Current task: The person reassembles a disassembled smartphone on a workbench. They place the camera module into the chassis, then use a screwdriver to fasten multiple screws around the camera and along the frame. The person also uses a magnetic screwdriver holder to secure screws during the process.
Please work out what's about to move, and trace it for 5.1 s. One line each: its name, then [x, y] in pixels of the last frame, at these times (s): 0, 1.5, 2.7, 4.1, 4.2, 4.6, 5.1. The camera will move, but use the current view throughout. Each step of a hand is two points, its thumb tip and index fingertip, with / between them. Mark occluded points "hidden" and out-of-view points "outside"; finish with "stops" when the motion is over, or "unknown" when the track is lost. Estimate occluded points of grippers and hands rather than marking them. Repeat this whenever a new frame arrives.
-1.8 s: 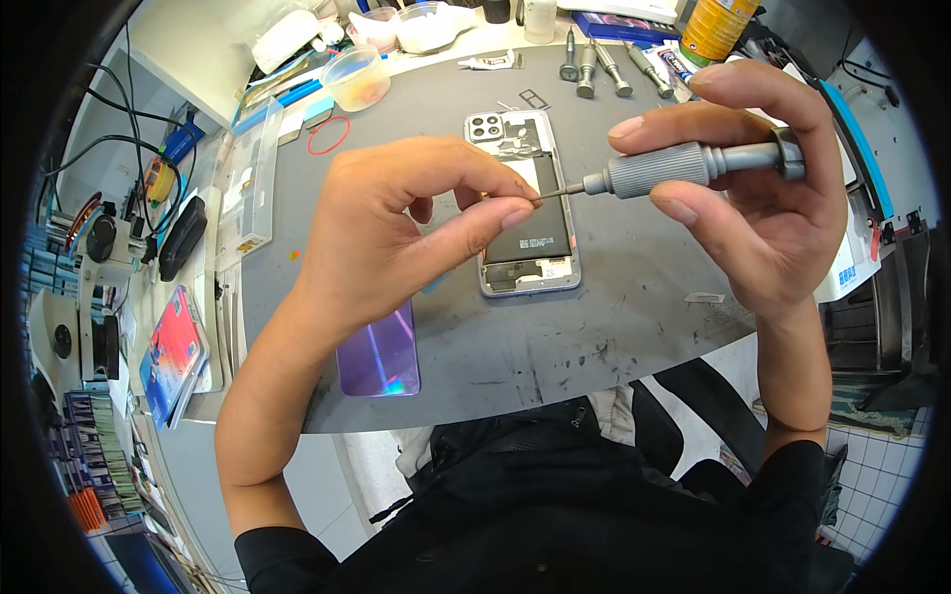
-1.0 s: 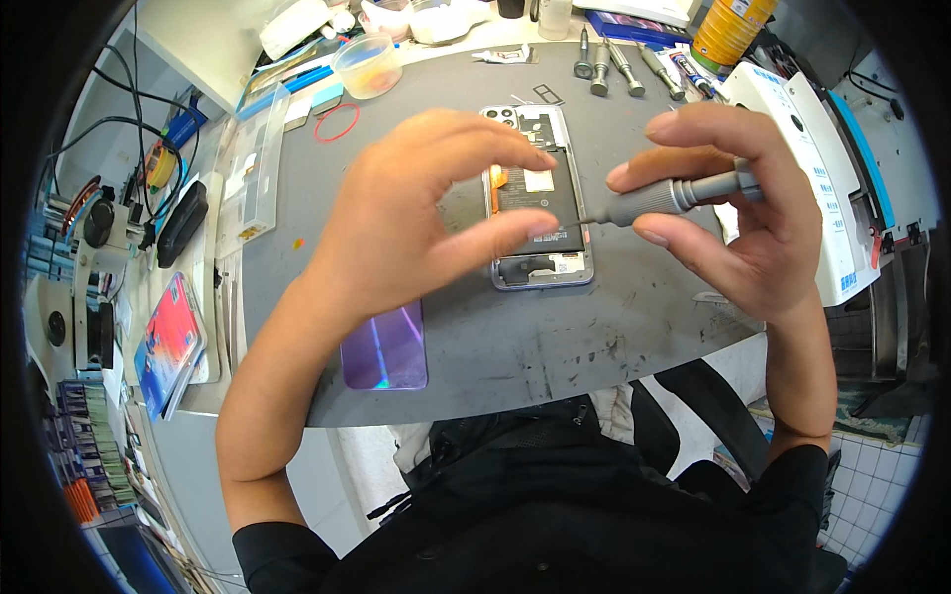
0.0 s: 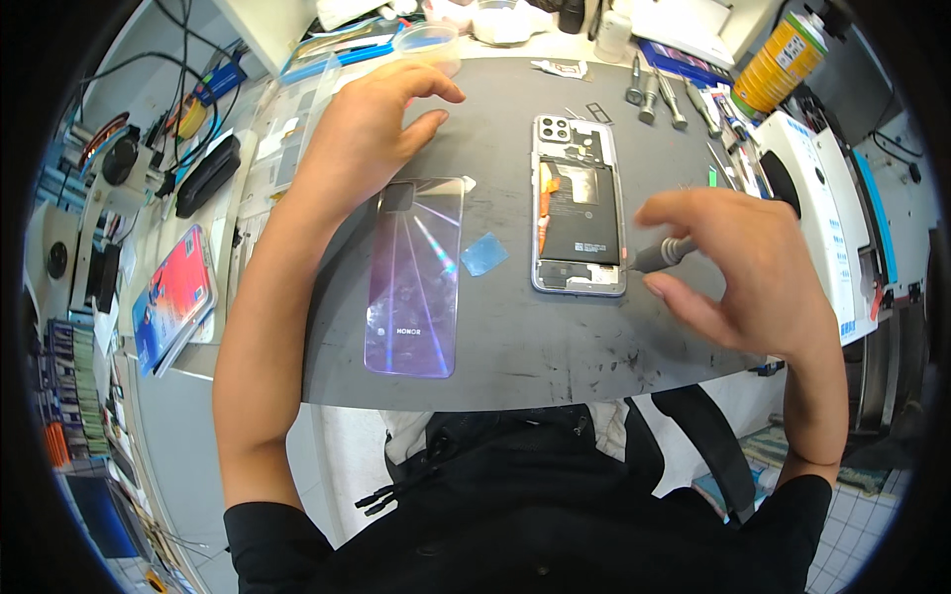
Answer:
gray precision screwdriver: [669, 252] [696, 232] [743, 244] [670, 267] [673, 270] [676, 270] [683, 256]
left hand: [442, 111]/[453, 94] [388, 102]/[386, 95] [571, 229]/[566, 216] [338, 55]/[524, 84] [338, 48]/[514, 74] [396, 123]/[407, 106] [395, 162]/[391, 158]
right hand: [672, 281]/[655, 224] [665, 252]/[676, 199] [718, 264]/[781, 174] [660, 304]/[664, 231] [644, 308]/[657, 233] [669, 298]/[673, 243] [666, 281]/[663, 218]

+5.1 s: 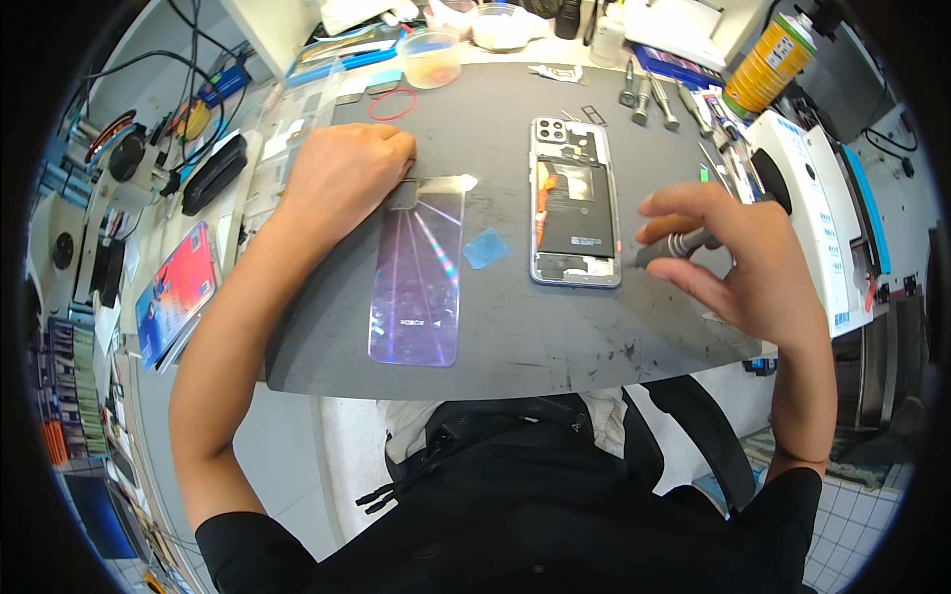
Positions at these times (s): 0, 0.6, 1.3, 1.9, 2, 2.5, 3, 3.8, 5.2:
gray precision screwdriver: [673, 247] [712, 217] [686, 183] [658, 215] [651, 231] [639, 251] [629, 244] [614, 245] [688, 147]
tiny screw: hidden [479, 123] [564, 202] hidden hidden hidden hidden hidden hidden
left hand: [398, 162]/[394, 159] [457, 125]/[454, 119] [559, 219]/[546, 201] [552, 213]/[535, 171] [510, 151]/[498, 126] [424, 91]/[427, 99] [394, 138]/[405, 124] [410, 155]/[411, 151] [531, 170]/[536, 164]
right hand: [658, 271]/[653, 210] [688, 234]/[705, 150] [661, 210]/[675, 104] [628, 236]/[625, 149] [625, 253]/[616, 172] [612, 275]/[588, 213] [594, 288]/[602, 219] [594, 260]/[592, 208] [678, 152]/[696, 40]

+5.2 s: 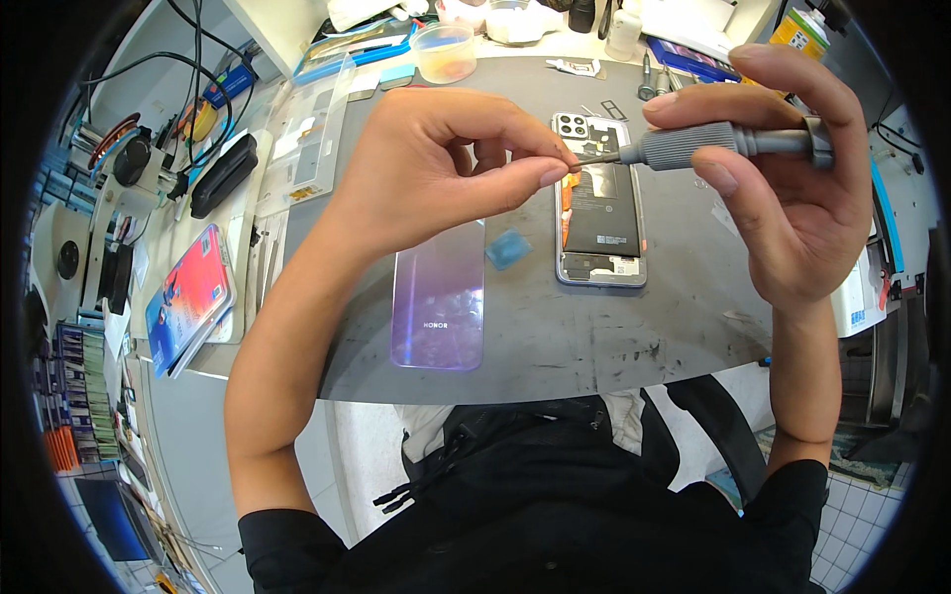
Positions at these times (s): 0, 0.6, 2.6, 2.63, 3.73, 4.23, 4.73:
gray precision screwdriver: [710, 144] [700, 141] [586, 223] [586, 220] [727, 221] stops
left hand: [555, 170]/[559, 164] [548, 169]/[547, 164] [469, 113]/[469, 102] [467, 114]/[467, 102] [539, 205]/[556, 173] [576, 294]/[595, 232] [581, 237]/[636, 209]
right hand: [708, 153]/[726, 39] [698, 148]/[709, 28] [578, 251]/[565, 197] [573, 247]/[560, 193] [779, 237]/[799, 210] [779, 240]/[791, 216] [802, 237]/[800, 206]

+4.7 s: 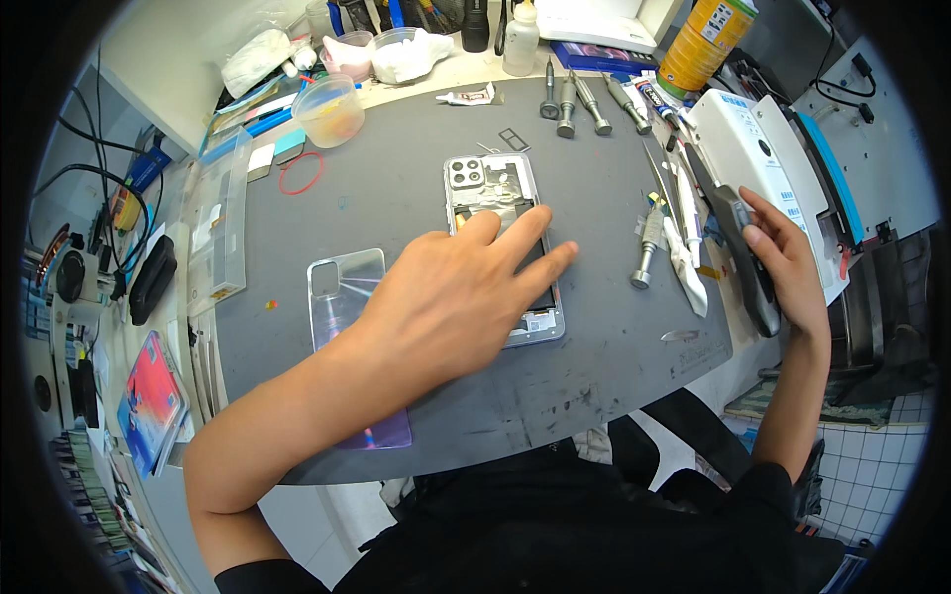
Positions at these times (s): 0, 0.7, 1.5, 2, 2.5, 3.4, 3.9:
black electric tool with long metal rod: [744, 257] [662, 204] [577, 190] [576, 191] [577, 191] [587, 383] [585, 388]
left hand: [494, 290]/[550, 248] [484, 310]/[527, 257] [499, 310]/[526, 251] [504, 311]/[528, 250] [488, 309]/[531, 262] [449, 337]/[487, 268] [451, 338]/[486, 272]
right hand: [744, 230]/[740, 194] [670, 262]/[654, 191] [623, 234]/[609, 171] [624, 238]/[600, 171] [635, 235]/[619, 154] [624, 399]/[609, 317] [620, 405]/[607, 325]

